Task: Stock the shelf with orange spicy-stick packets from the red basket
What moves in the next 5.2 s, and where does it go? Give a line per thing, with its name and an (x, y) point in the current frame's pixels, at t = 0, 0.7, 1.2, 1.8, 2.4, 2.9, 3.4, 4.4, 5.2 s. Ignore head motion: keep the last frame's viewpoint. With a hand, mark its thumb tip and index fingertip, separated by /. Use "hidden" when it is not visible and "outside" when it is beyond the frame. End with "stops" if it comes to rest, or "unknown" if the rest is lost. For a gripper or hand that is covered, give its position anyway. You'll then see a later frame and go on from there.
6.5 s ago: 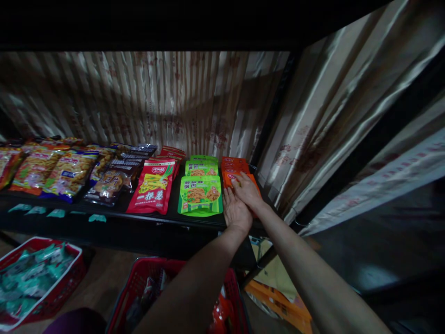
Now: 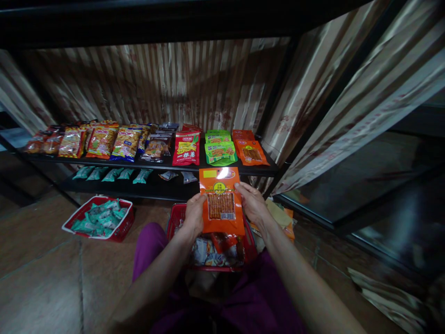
orange spicy-stick packet: (221, 200) (220, 197) (221, 197) (223, 192) (217, 188) (217, 187) (219, 187) (232, 191) (229, 203)
left hand: (209, 194)/(209, 194) (209, 191)/(207, 192) (209, 192)/(207, 192) (214, 201)/(215, 196) (208, 197)/(209, 192) (209, 197)/(210, 192) (214, 198)/(215, 192) (232, 211)/(235, 199) (216, 193)/(216, 195)
right hand: (235, 185)/(233, 184) (232, 190)/(232, 187) (232, 188)/(235, 185) (234, 184)/(238, 181) (230, 197)/(230, 188) (230, 197)/(233, 187) (232, 197)/(230, 183) (237, 192)/(233, 193) (240, 198)/(236, 197)

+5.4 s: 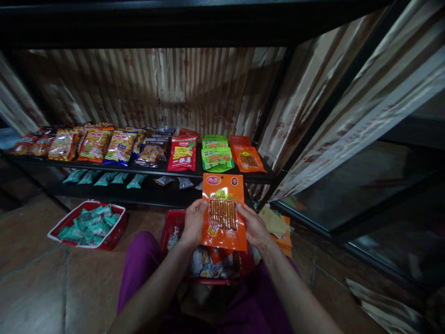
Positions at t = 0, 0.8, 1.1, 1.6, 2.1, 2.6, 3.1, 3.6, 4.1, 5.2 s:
orange spicy-stick packet: (224, 212) (224, 214) (223, 212) (220, 212) (219, 210) (222, 203) (221, 200) (215, 189) (214, 189) (218, 191)
left hand: (209, 202)/(210, 203) (208, 204)/(209, 206) (208, 205)/(207, 207) (207, 203)/(208, 203) (206, 202)/(207, 203) (211, 211)/(212, 206) (212, 212)/(212, 207) (208, 205)/(208, 198) (207, 206)/(207, 199) (211, 216)/(213, 201)
right hand: (236, 205)/(232, 202) (236, 194)/(234, 192) (234, 192)/(233, 191) (231, 195)/(230, 194) (230, 199)/(232, 198) (232, 194)/(236, 193) (233, 192)/(236, 191) (228, 209)/(227, 200) (227, 214)/(227, 200) (232, 214)/(230, 201)

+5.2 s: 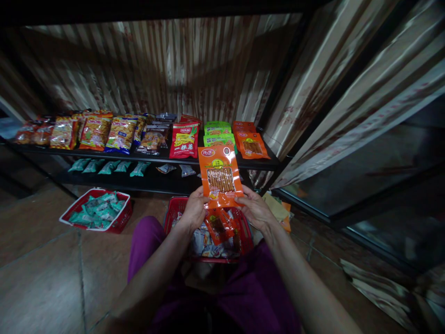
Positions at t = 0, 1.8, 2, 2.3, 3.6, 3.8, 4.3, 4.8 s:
orange spicy-stick packet: (220, 177) (207, 175) (207, 181) (206, 188) (208, 192) (208, 192) (208, 191) (218, 191)
left hand: (213, 201)/(215, 187) (200, 183)/(216, 185) (193, 183)/(213, 183) (188, 184)/(207, 186) (193, 188)/(204, 185) (194, 188)/(206, 185) (196, 186)/(212, 184) (216, 192)/(213, 182)
right hand: (234, 199)/(232, 186) (217, 208)/(210, 196) (211, 213)/(200, 203) (200, 225)/(196, 208) (228, 200)/(223, 192) (228, 201)/(223, 191) (219, 205)/(214, 193) (218, 206)/(214, 197)

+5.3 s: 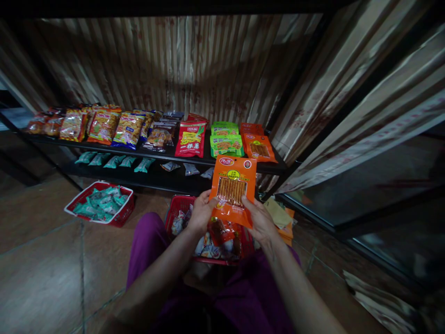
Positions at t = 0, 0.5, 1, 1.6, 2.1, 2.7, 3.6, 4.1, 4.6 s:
orange spicy-stick packet: (232, 190) (233, 190) (246, 194) (269, 178) (272, 146) (265, 144) (264, 146) stops
left hand: (222, 197)/(218, 192) (224, 198)/(221, 196) (238, 202)/(233, 200) (260, 188)/(255, 183) (264, 161)/(263, 152) (258, 157)/(259, 150) (258, 162)/(258, 154) (261, 164)/(262, 157) (261, 164)/(263, 158)
right hand: (241, 196)/(238, 195) (242, 204)/(240, 199) (255, 208)/(252, 203) (277, 190)/(274, 188) (283, 153)/(280, 151) (277, 151)/(274, 149) (276, 156)/(276, 151) unknown

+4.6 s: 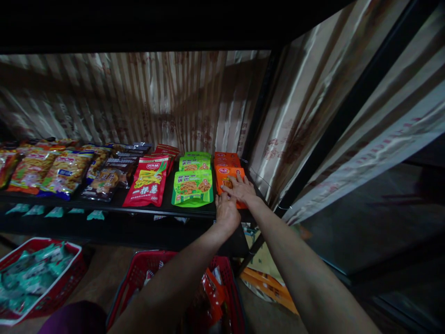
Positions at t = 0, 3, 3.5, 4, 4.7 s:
orange spicy-stick packet: (231, 185) (225, 196) stops
orange spicy-stick packet: (210, 297) (195, 294) (186, 266) (193, 289) (196, 278)
left hand: (234, 209)/(236, 199) (179, 291)/(182, 289) (165, 267)/(164, 273) (158, 275)/(156, 272) (129, 304)/(140, 295)
right hand: (222, 187)/(229, 177) (206, 289)/(203, 278) (204, 286)/(204, 264) outside/(186, 314) outside/(190, 319)

